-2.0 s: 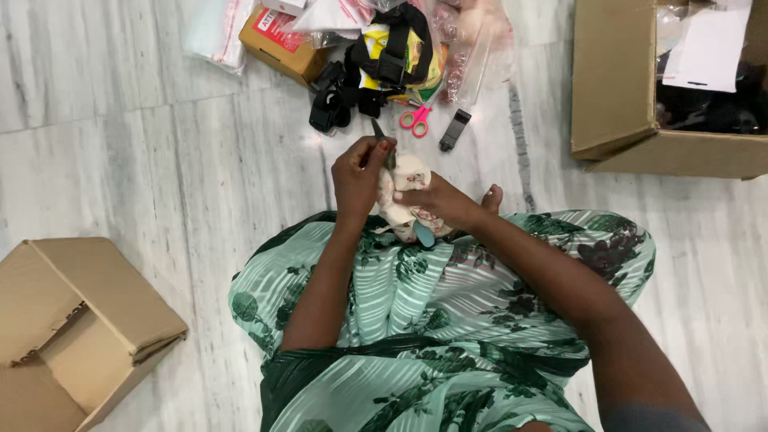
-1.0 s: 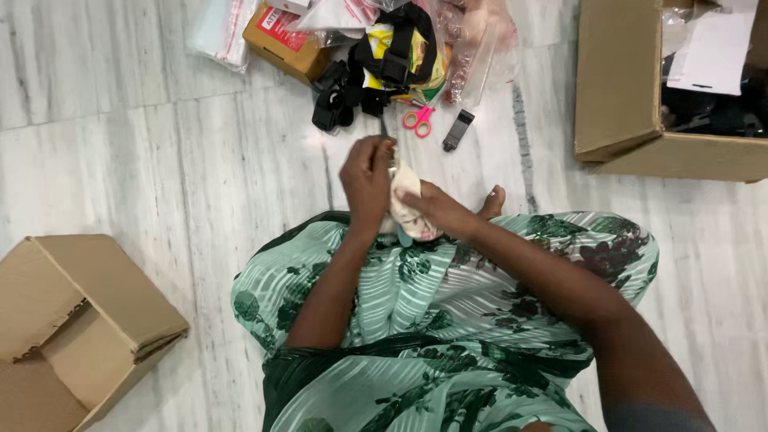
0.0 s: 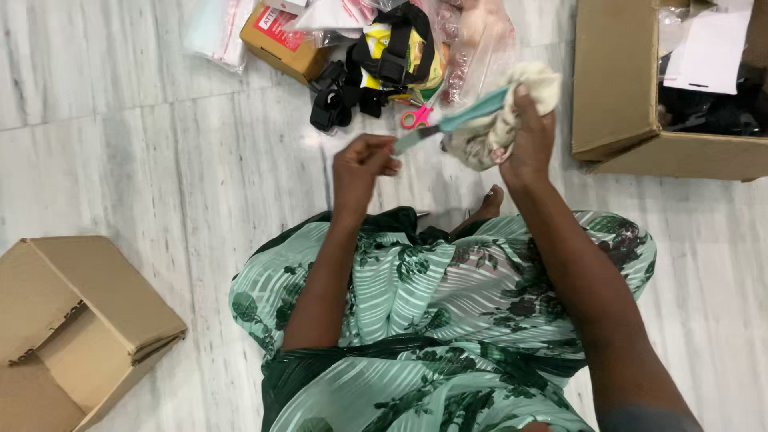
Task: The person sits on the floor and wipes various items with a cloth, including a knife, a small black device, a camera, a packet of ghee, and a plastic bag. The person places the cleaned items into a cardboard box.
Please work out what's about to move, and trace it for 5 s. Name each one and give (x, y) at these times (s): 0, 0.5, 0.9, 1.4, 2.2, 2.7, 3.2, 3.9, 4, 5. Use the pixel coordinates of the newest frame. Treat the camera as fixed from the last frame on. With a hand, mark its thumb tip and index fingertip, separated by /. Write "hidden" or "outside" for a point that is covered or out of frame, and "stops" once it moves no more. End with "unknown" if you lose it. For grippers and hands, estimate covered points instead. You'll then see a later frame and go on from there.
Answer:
knife with teal handle: (450, 122) (462, 112) (408, 144) (350, 153) (464, 144) (431, 131) (360, 155) (467, 124) (474, 125) (382, 170)
cream floral cloth: (502, 120) (454, 146) (424, 187) (408, 206) (469, 139) (443, 158) (408, 199) (514, 116) (493, 130) (404, 200)
left hand: (387, 147)/(391, 141) (431, 174)/(434, 170) (379, 135)/(384, 128) (314, 120)/(323, 114) (441, 180)/(443, 181) (411, 165)/(405, 177) (334, 123)/(348, 121) (405, 160)/(412, 156) (420, 169)/(426, 166) (365, 132)/(381, 133)
right hand: (523, 90)/(518, 87) (445, 139)/(443, 139) (416, 164)/(413, 176) (395, 195)/(395, 204) (484, 111)/(474, 115) (428, 155)/(425, 162) (400, 190)/(396, 191) (539, 81)/(535, 73) (513, 94)/(505, 92) (391, 194)/(389, 194)

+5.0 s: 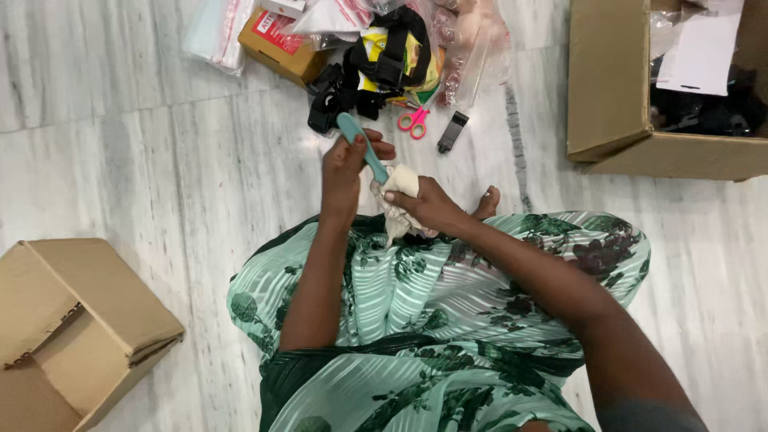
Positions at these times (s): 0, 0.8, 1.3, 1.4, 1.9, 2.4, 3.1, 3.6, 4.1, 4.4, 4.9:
knife with teal handle: (378, 173) (312, 155) (391, 158) (411, 116) (744, 68) (710, 21) stops
cream floral cloth: (400, 202) (429, 162) (410, 187) stops
small black phone clamp: (452, 132) (452, 132) (452, 132) (452, 132) (452, 132) (446, 128) (409, 167) stops
left hand: (361, 136)/(378, 136) (270, 126)/(282, 120) (353, 134)/(363, 125) (365, 133)/(369, 122) (414, 347)/(503, 324) outside/(531, 431) (412, 167)/(413, 153) (394, 159)/(404, 172) (408, 172)/(416, 163) (402, 167)/(408, 156) (399, 162)/(408, 153)
right hand: (388, 197)/(386, 197) (426, 156)/(424, 151) (420, 175)/(413, 184) (448, 148)/(437, 154) (646, 57)/(634, 40) (458, 152)/(440, 135) (417, 153)/(405, 146) (430, 136)/(423, 126) (434, 139)/(429, 141) (432, 154)/(427, 144) (425, 133)/(439, 159)

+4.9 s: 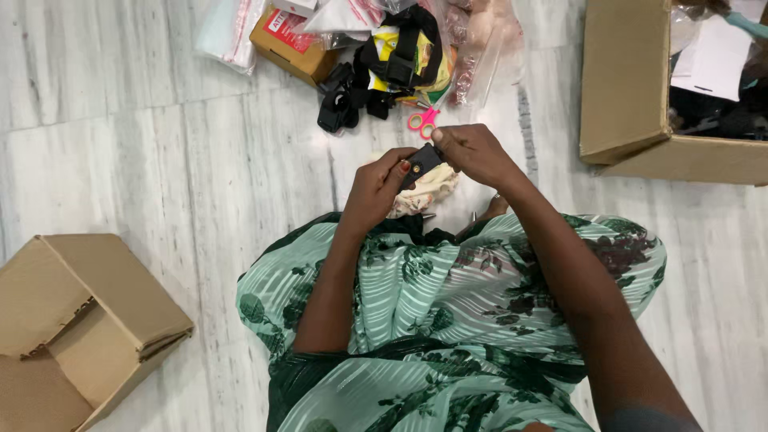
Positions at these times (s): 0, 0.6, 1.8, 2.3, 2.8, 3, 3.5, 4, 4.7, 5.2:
small black phone clamp: (418, 166) (412, 168) (413, 167) (414, 167) (417, 168) (414, 168) (416, 170) (416, 166) (409, 157) (358, 147)
left hand: (408, 162)/(417, 152) (400, 160)/(415, 156) (402, 161)/(415, 156) (403, 160)/(415, 156) (406, 163)/(418, 158) (403, 160)/(417, 158) (405, 164)/(418, 159) (405, 164)/(413, 154) (395, 157)/(407, 146) (356, 151)/(377, 146)
right hand: (434, 133)/(448, 159) (437, 159)/(434, 146) (449, 153)/(445, 137) (447, 153)/(440, 124) (445, 134)/(441, 135) (444, 152)/(442, 147) (438, 148)/(439, 151) (440, 152)/(441, 155) (432, 144)/(434, 144) (409, 201)/(396, 194)

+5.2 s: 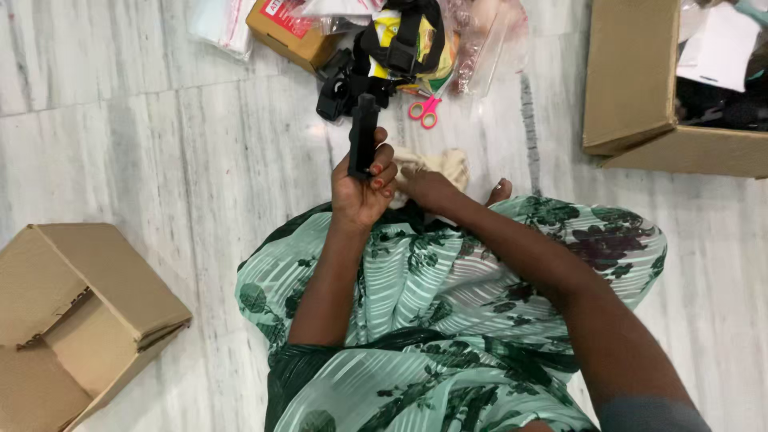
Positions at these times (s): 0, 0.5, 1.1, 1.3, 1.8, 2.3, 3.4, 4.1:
cream floral cloth: (426, 168) (441, 108) (423, 128) (445, 110) (417, 136) (444, 135) (448, 171) (421, 164)
small black phone clamp: (362, 137) (392, 127) (414, 159) (433, 153) (406, 148) (376, 144) (405, 156) (393, 156)
left hand: (359, 141)/(380, 136) (385, 138)/(385, 115) (426, 163)/(424, 141) (428, 157)/(432, 136) (403, 151)/(404, 124) (358, 133)/(380, 122) (389, 137)/(416, 127) (379, 137)/(402, 125)
right hand: (411, 193)/(397, 186) (455, 134)/(451, 98) (439, 137)/(432, 116) (465, 111)/(459, 88) (429, 151)/(422, 123) (458, 129)/(455, 105) (452, 169)/(437, 163) (440, 177)/(416, 169)

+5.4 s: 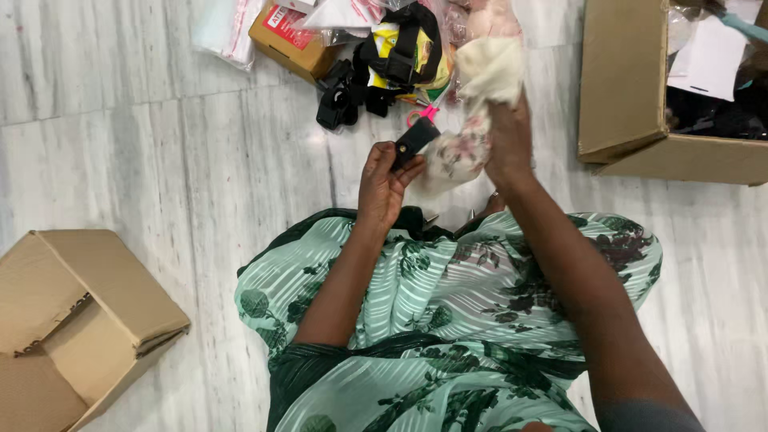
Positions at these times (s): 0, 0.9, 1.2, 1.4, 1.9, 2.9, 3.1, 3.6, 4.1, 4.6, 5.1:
cream floral cloth: (476, 108) (464, 118) (464, 110) (410, 160) (443, 124) (476, 130) (464, 144) (667, 85) (670, 68) (616, 76) (471, 173)
small black phone clamp: (412, 142) (425, 146) (423, 168) (411, 194) (429, 164) (423, 158) (424, 164) (644, 52) hidden hidden hidden
left hand: (388, 145)/(396, 145) (412, 155)/(417, 140) (419, 164)/(405, 144) (414, 172)/(397, 144) (445, 176)/(427, 142) (423, 167)/(419, 151) (405, 154)/(407, 152) (397, 147)/(388, 131) (415, 216)/(413, 207) (418, 240)/(419, 234) (355, 126)/(316, 90)
right hand: (486, 99)/(484, 82) (483, 102)/(488, 74) (477, 116)/(480, 72) (413, 161)/(413, 137) (452, 133)/(444, 106) (493, 92)/(483, 89) (463, 154)/(452, 120) (675, 95)/(711, 55) (688, 74)/(705, 52) (630, 68)/(642, 47) (486, 186)/(471, 156)

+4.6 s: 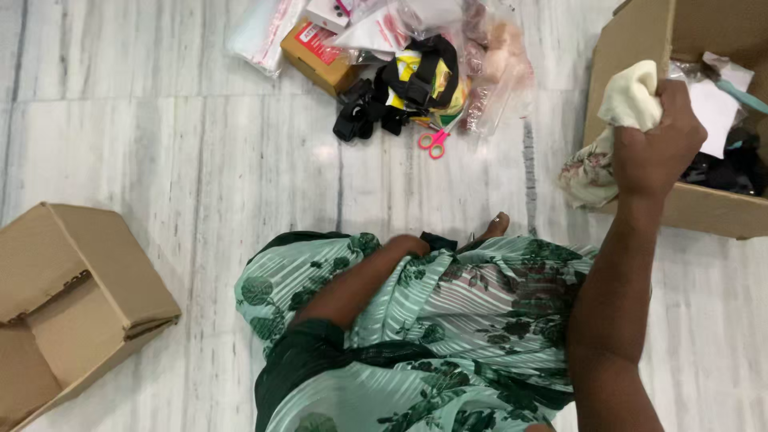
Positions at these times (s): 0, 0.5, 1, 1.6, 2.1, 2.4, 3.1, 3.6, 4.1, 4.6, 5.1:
cream floral cloth: (618, 120) (477, 196) (499, 182) (443, 207) (495, 162) (412, 199) (478, 227) (433, 216) (438, 193) (434, 191) (441, 182)
black strap with mount: (359, 114) (361, 113) (382, 131) (417, 194) (431, 200) (425, 196) (416, 189) (410, 180) (422, 221) (395, 203) (408, 230)
left hand: (418, 259)/(419, 254) (370, 143)/(338, 105) (401, 150)/(394, 150) (403, 180)/(411, 149) (425, 188)/(434, 173) (431, 203)/(439, 184) (414, 186)/(419, 176) (404, 167)/(397, 134) (428, 196)/(433, 172) (383, 171)/(378, 160) (422, 216)/(433, 192)
right hand: (631, 115)/(643, 97) (490, 210)/(478, 181) (496, 189)/(497, 155) (436, 195)/(432, 159) (506, 150)/(521, 112) (433, 198)/(426, 180) (412, 234)/(413, 204) (445, 215)/(448, 195) (443, 207)/(442, 175) (445, 204)/(434, 185) (462, 205)/(455, 181)

